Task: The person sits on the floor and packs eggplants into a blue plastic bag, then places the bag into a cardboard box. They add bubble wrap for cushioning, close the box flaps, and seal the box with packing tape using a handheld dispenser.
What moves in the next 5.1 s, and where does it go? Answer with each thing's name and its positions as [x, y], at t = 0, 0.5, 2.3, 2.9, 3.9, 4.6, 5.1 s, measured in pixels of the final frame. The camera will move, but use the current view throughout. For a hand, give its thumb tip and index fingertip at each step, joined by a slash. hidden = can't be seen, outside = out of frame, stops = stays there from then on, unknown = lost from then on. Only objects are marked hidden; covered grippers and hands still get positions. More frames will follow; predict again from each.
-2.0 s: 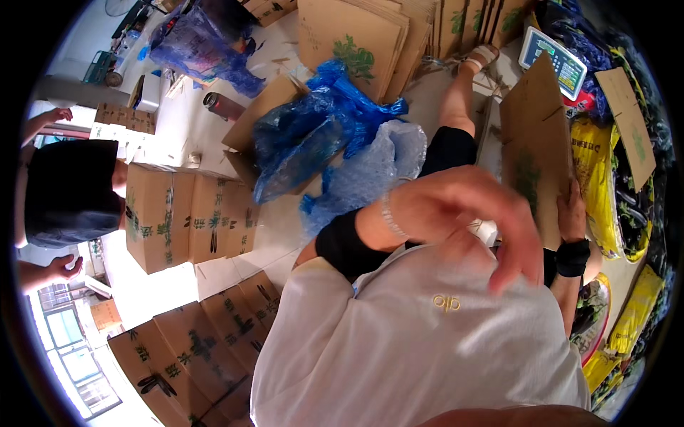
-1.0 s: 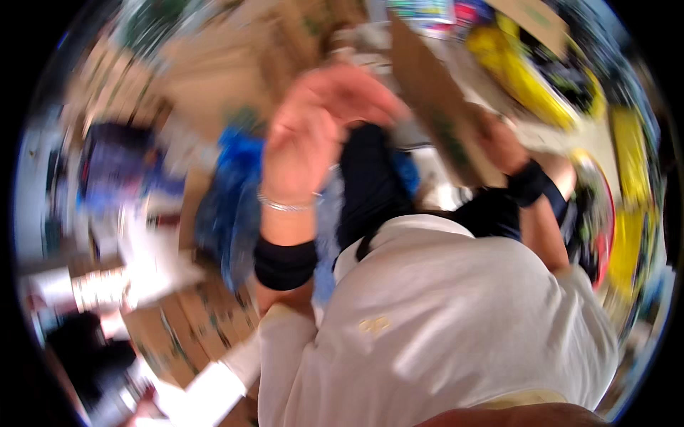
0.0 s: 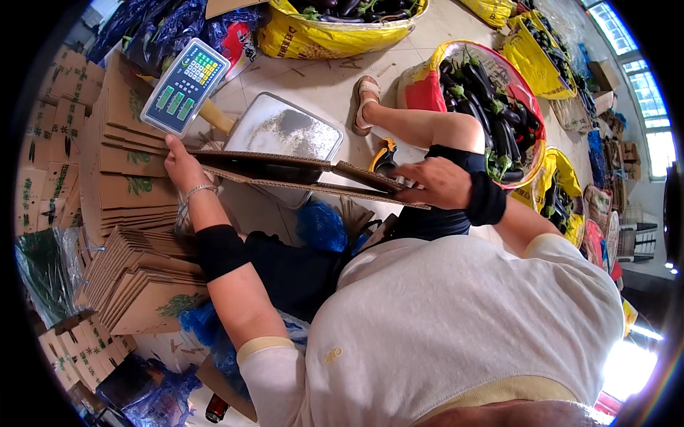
brown cardboard box with green print: [294, 174] [266, 141] [282, 133] [283, 132] [279, 146] [280, 153] [277, 134]
left hand: [170, 132]/[185, 140] [197, 152]/[188, 150] [241, 151]/[204, 148] [244, 146]/[213, 128] [234, 139]/[213, 136] [233, 138]/[213, 134] [229, 133]/[223, 143]
right hand: [402, 196]/[403, 182] [324, 96]/[334, 96] [331, 123]/[340, 99] [337, 100]/[351, 66] [302, 150]/[278, 116] [310, 148]/[294, 121] [309, 152]/[302, 119]

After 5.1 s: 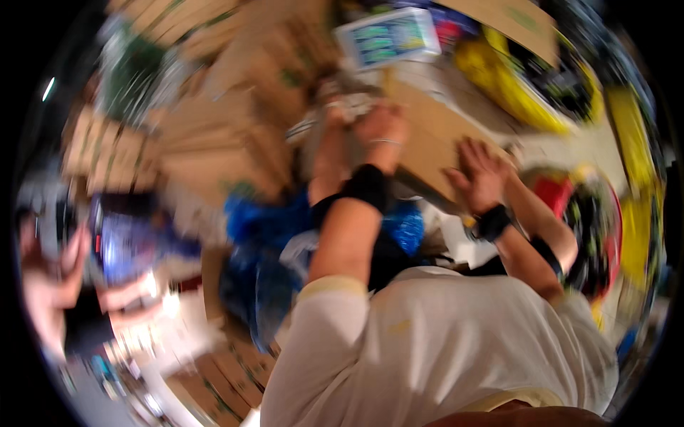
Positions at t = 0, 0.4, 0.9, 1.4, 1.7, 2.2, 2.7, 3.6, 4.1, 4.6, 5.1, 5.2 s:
brown cardboard box with green print: [436, 139] [411, 148] [404, 171] [416, 150] [430, 153] [435, 176] [422, 170] [422, 170] [422, 170] [426, 151] [432, 160] [439, 159]
yellow tape dispenser: [473, 226] [473, 226] [484, 227] [518, 147] [558, 141] [451, 124] [453, 134] [415, 111] [442, 130] [452, 128] [459, 140] [482, 163]
left hand: [402, 107]/[388, 110] [390, 98]/[375, 82] [396, 104]/[384, 89] [394, 99]/[379, 83] [401, 104]/[385, 92] [403, 109]/[393, 97] [414, 105]/[422, 106] [385, 89]/[386, 88] [348, 111]/[343, 114] [378, 86]/[385, 99] [400, 79]/[381, 77] [410, 83]/[389, 89]
right hand: [452, 172]/[464, 143] [523, 171]/[526, 160] [479, 229]/[471, 236] [517, 154]/[521, 145] [536, 157]/[569, 124] [445, 159]/[466, 114] [448, 172]/[467, 122] [424, 150]/[421, 100] [452, 172]/[449, 125] [450, 166]/[451, 120] [447, 169]/[447, 127] [476, 197]/[475, 155]

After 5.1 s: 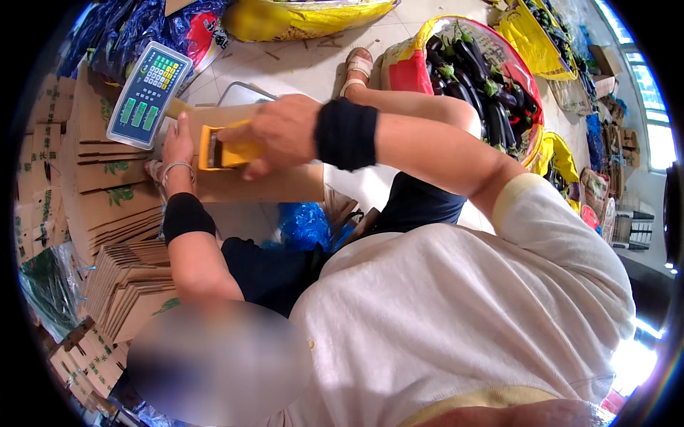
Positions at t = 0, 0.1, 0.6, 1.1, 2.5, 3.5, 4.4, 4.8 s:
brown cardboard box with green print: [254, 160] [259, 154] [258, 157] [258, 157] [252, 159] [266, 158] [273, 162] [257, 140]
yellow tape dispenser: [230, 147] [276, 139] [360, 148] [348, 160] [338, 193] [382, 138] stops
left hand: [181, 113]/[172, 121] [191, 107]/[185, 124] [186, 115]/[183, 132] [183, 116]/[184, 134] [179, 113]/[173, 131] [179, 180]/[199, 169] [181, 213]/[200, 195] [212, 211]/[201, 194]
right hand: [252, 176]/[224, 135] [304, 172]/[270, 133] [390, 179]/[358, 142] [367, 181]/[340, 158] [342, 194]/[342, 192] [344, 99]/[313, 120] [351, 83]/[316, 89] [322, 152]/[319, 117]

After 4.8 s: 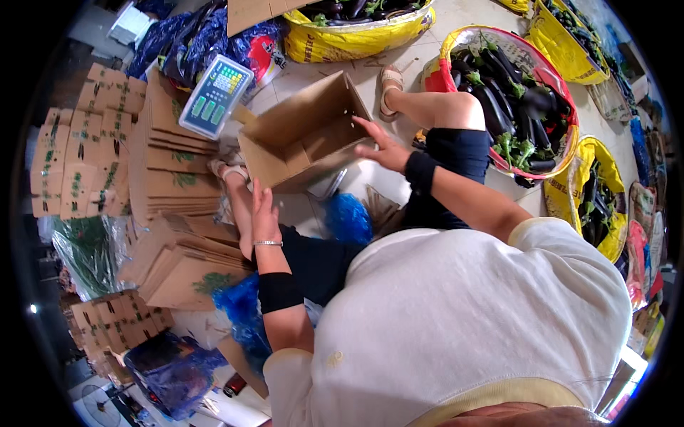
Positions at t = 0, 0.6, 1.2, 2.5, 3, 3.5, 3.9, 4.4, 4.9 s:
brown cardboard box with green print: [305, 133] [303, 146] [302, 164] [275, 156] [234, 201] stops
clear bubble wrap sheet: [308, 295] [325, 301] [307, 327] [301, 310] stops
blue plastic bag: hidden hidden hidden [275, 300] [269, 300] [287, 216] [323, 151] [294, 177] [261, 162]
left hand: [261, 186]/[254, 175] [353, 295]/[339, 291] [260, 301]/[255, 288] [341, 309]/[340, 312] [212, 301]/[217, 298] [262, 286]/[212, 257] [332, 252]/[310, 237] [203, 249]/[191, 235] [180, 219]/[171, 199]
right hand: [358, 145]/[357, 118] [351, 127]/[348, 101] [358, 129]/[351, 91] [352, 149]/[344, 127] [301, 175]/[271, 127] [257, 165]/[261, 183] [303, 31]/[281, 58] [328, 48]/outside [255, 128]/[243, 129]

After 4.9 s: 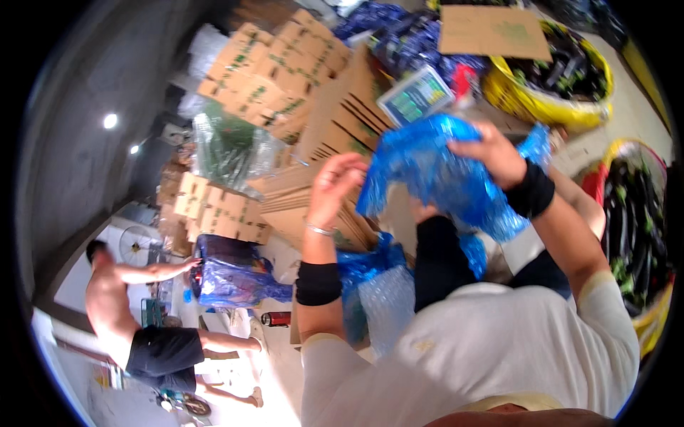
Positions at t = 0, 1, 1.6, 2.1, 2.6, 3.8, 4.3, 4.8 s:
brown cardboard box with green print: [432, 184] [432, 184] [432, 184] [479, 166] [480, 176] [462, 158] stops
blue plastic bag: [444, 171] [468, 200] [494, 170] [510, 174] [500, 192] [469, 214] [467, 211] [479, 197]
left hand: [359, 174]/[357, 156] [355, 160]/[359, 147] [352, 131]/[358, 124] [484, 201]/[478, 169] [440, 184]/[452, 176] [424, 212]/[422, 203] [431, 217]/[435, 213] [402, 218]/[416, 210]
right hand: [451, 146]/[441, 141] [488, 219]/[465, 191] [570, 205]/[563, 205] [507, 167]/[509, 162] [496, 193]/[498, 171] [502, 223]/[506, 230] [525, 192]/[531, 156] [557, 164]/[556, 146]

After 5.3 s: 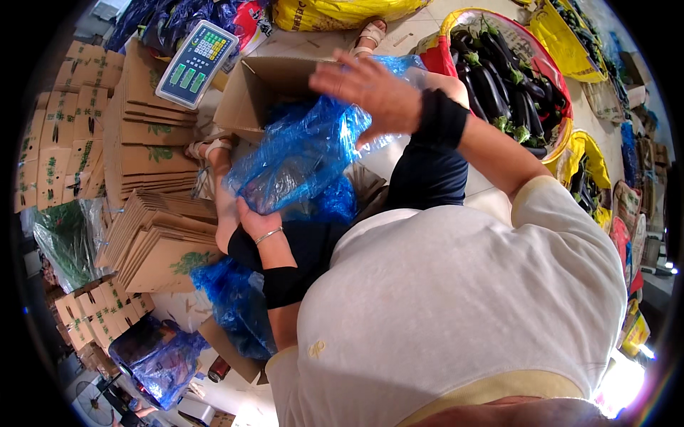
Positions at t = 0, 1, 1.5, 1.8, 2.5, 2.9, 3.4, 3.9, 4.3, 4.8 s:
brown cardboard box with green print: [267, 96] [267, 96] [267, 96] [267, 96] [311, 110] [319, 115] [326, 118] [345, 117] stops
blue plastic bag: [310, 149] [299, 111] [313, 104] [313, 104] [316, 107] [327, 111] [331, 111] [348, 112] stops
purple eggplant with long stem: [483, 94] [483, 94] [483, 94] [483, 94] [483, 94] [483, 94] [483, 94] [426, 78] [385, 109] [380, 114]
purple eggplant with long stem: hidden hidden hidden hidden hidden [567, 112] [567, 112] [567, 112] [507, 87] [521, 95]
left hand: [237, 195]/[247, 180] [235, 168]/[237, 167] [246, 172]/[238, 174] [334, 168]/[286, 150] [317, 158]/[288, 130] [335, 147]/[328, 131] [359, 121]/[339, 107] [472, 71]/[478, 61] [412, 71]/[450, 74] [417, 74]/[448, 68]
right hand: [357, 118]/[328, 76] [265, 54]/[271, 51] [357, 29]/[360, 22] [367, 97]/[366, 69] [366, 113]/[367, 105] [464, 115]/[465, 105] [505, 114]/[520, 121] [518, 112]/[517, 97] [483, 97]/[494, 101] [482, 112]/[474, 94]

